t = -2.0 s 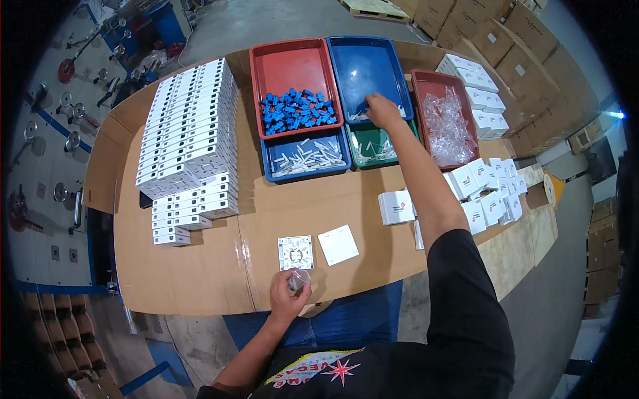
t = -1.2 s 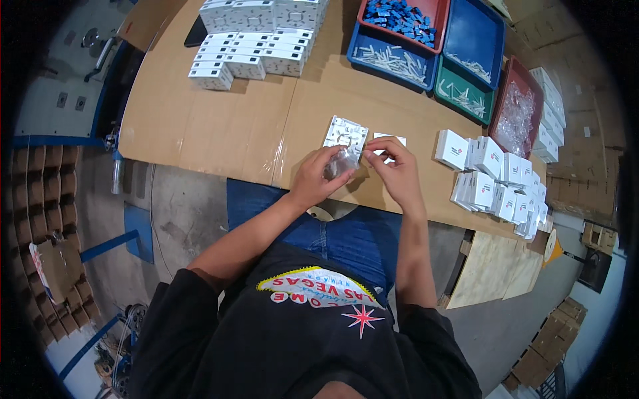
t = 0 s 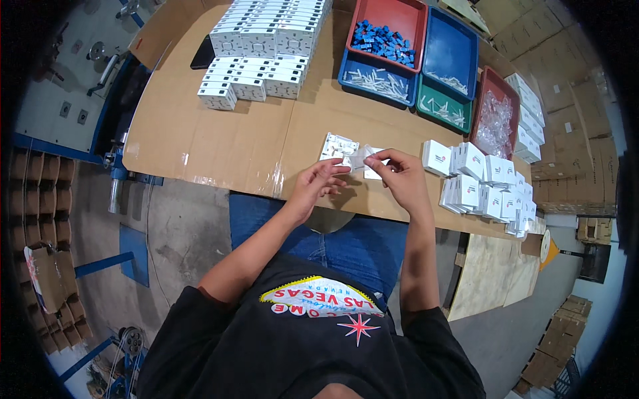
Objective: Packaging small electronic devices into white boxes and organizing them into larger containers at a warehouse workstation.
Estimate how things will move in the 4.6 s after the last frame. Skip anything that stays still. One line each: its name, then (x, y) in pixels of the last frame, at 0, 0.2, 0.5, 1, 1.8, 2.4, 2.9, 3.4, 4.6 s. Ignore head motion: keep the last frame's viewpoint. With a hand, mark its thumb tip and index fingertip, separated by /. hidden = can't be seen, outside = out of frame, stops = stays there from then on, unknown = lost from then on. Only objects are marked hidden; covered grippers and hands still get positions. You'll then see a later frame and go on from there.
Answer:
small clear plastic bag: (356, 160) (353, 161) (351, 166) (344, 171) (320, 171) (318, 171) (321, 168) (328, 168) (334, 177)
thin clear splice sleeve: hidden hidden hidden hidden hidden hidden (413, 86) (348, 166) hidden
left hand: (329, 163)/(341, 161) (336, 164)/(344, 161) (332, 161)/(343, 166) (352, 189)/(345, 155) (331, 180)/(322, 156) (328, 176)/(322, 156) (330, 174)/(321, 153) (340, 176)/(331, 150) (328, 168)/(329, 161)
right hand: (368, 161)/(368, 161) (367, 161)/(366, 161) (369, 162)/(368, 165) (354, 175)/(354, 175) (391, 95)/(390, 93) (386, 93)/(385, 93) (404, 85)/(406, 83) (356, 166)/(356, 159) (349, 176)/(344, 173)

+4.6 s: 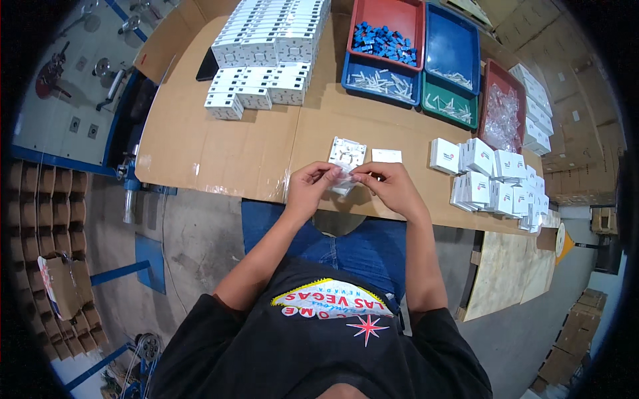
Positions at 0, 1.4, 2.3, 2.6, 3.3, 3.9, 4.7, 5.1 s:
left hand: (336, 174)/(338, 167) (340, 168)/(346, 161) (342, 174)/(348, 166) (342, 175)/(346, 167) (348, 179)/(351, 173) (342, 174)/(349, 171) (350, 178)/(352, 176) (332, 163)/(344, 171)
right hand: (357, 180)/(353, 178) (369, 176)/(369, 169) (366, 178)/(365, 172) (362, 180)/(361, 173) (360, 184)/(359, 177) (360, 182)/(361, 178) (362, 182)/(361, 178) (355, 185)/(355, 181)

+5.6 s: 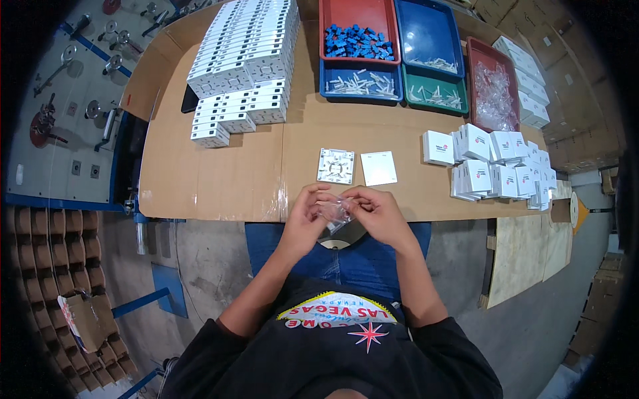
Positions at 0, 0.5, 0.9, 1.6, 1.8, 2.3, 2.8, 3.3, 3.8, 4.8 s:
small clear plastic bag: (337, 211) (338, 191) (334, 169) (335, 169) (335, 168) (335, 172) (334, 172) (334, 172) (340, 169) (343, 165)
left hand: (336, 212)/(328, 187) (328, 192)/(333, 182) (326, 171)/(325, 163) (325, 172)/(326, 168) (325, 174)/(324, 170) (321, 189)/(325, 175) (320, 188)/(322, 177) (321, 188)/(324, 172) (329, 187)/(320, 149) (340, 187)/(324, 152)
right hand: (344, 208)/(338, 202) (347, 196)/(341, 189) (344, 170)/(340, 165) (346, 177)/(345, 173) (346, 174)/(346, 171) (350, 189)/(346, 177) (352, 191)/(348, 182) (352, 190)/(348, 180) (360, 174)/(356, 167) (373, 34)/(373, 29)

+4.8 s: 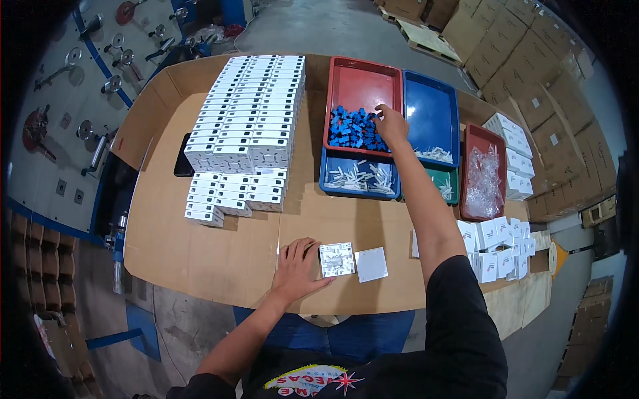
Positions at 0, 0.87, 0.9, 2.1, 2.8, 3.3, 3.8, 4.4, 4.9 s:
small blue connector: (378, 115) (400, 223) (400, 227) (378, 287) (374, 291) (365, 250) (335, 248) (324, 249) (324, 250)
right hand: (376, 116)/(376, 109) (395, 227)/(401, 202) (395, 230)/(402, 206) (385, 284)/(378, 252) (380, 289)/(372, 257) (379, 246)/(369, 235) (339, 251)/(340, 238) (333, 254)/(330, 239) (332, 254)/(328, 240)

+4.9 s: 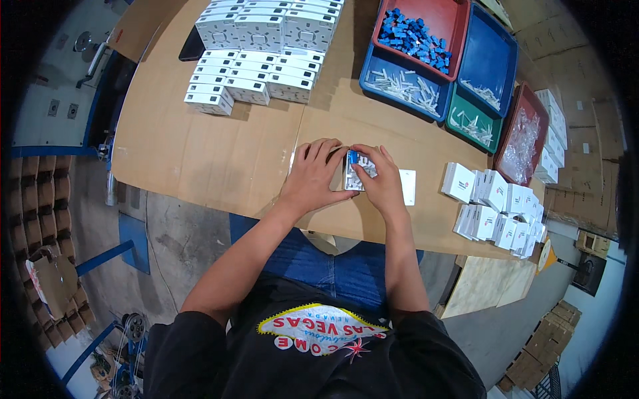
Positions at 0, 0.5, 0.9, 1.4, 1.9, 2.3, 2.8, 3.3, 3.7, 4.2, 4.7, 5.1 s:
small clear plastic bag: (357, 175) (357, 175) (357, 175) (357, 175) (357, 175) (352, 182) (344, 191) (344, 188) (356, 196) hidden hidden hidden
white square device base: (361, 172) (361, 172) (361, 172) (361, 172) (362, 167) (352, 180) (342, 191) (342, 188) (354, 193) (359, 194) (363, 192) (352, 184)
white square lid with logo: (406, 188) (406, 188) (406, 188) (399, 188) (412, 186) (427, 207) (413, 218) (397, 226) (398, 222) (374, 218) (368, 209) (360, 200)
small blue connector: (352, 158) (351, 157) (351, 157) (351, 157) (351, 157) (334, 165) (323, 176) (323, 176) (336, 182) (349, 188) hidden hidden
left hand: (353, 192)/(345, 148) (352, 192)/(345, 149) (349, 191)/(345, 147) (351, 191)/(345, 148) (351, 186)/(343, 145) (340, 190)/(331, 149) (350, 192)/(341, 170) (344, 189)/(340, 164) (319, 176)/(349, 162) (340, 180)/(362, 167) (348, 186)/(360, 166) (342, 183)/(346, 154)
right hand: (356, 165)/(356, 148) (358, 172)/(358, 153) (354, 177)/(355, 159) (407, 177)/(417, 165) (412, 184)/(418, 185) (442, 197)/(423, 175) (432, 202)/(415, 172) (396, 208)/(399, 175) (383, 205)/(406, 176) (354, 207)/(383, 175) (350, 207)/(378, 171) (367, 201)/(389, 172)

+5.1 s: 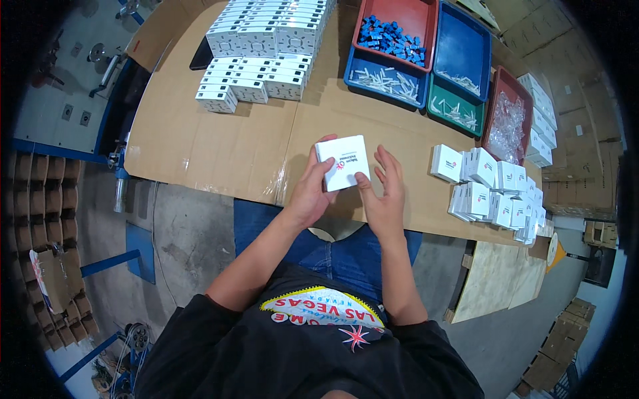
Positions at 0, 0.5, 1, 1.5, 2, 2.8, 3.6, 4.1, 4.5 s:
white square device base: (340, 161) (322, 155) (319, 166) (317, 177) (311, 183) (311, 198) (326, 157) (335, 166) (331, 170)
white square lid with logo: (343, 164) (323, 162) (299, 178) (298, 190) (296, 197) (302, 214) (325, 173) (333, 179) (335, 178)
left hand: (331, 159)/(334, 136) (324, 169)/(327, 135) (304, 196)/(317, 157) (294, 210)/(319, 176) (292, 219)/(320, 184) (302, 237)/(318, 193) (327, 191)/(332, 171) (329, 189)/(335, 184) (329, 184)/(335, 163)
right hand: (354, 175)/(373, 148) (344, 185)/(343, 174) (324, 208)/(342, 185) (313, 219)/(341, 196) (315, 220)/(341, 198) (316, 230)/(349, 198) (349, 186)/(338, 179) (345, 188)/(331, 193) (342, 188)/(355, 170)

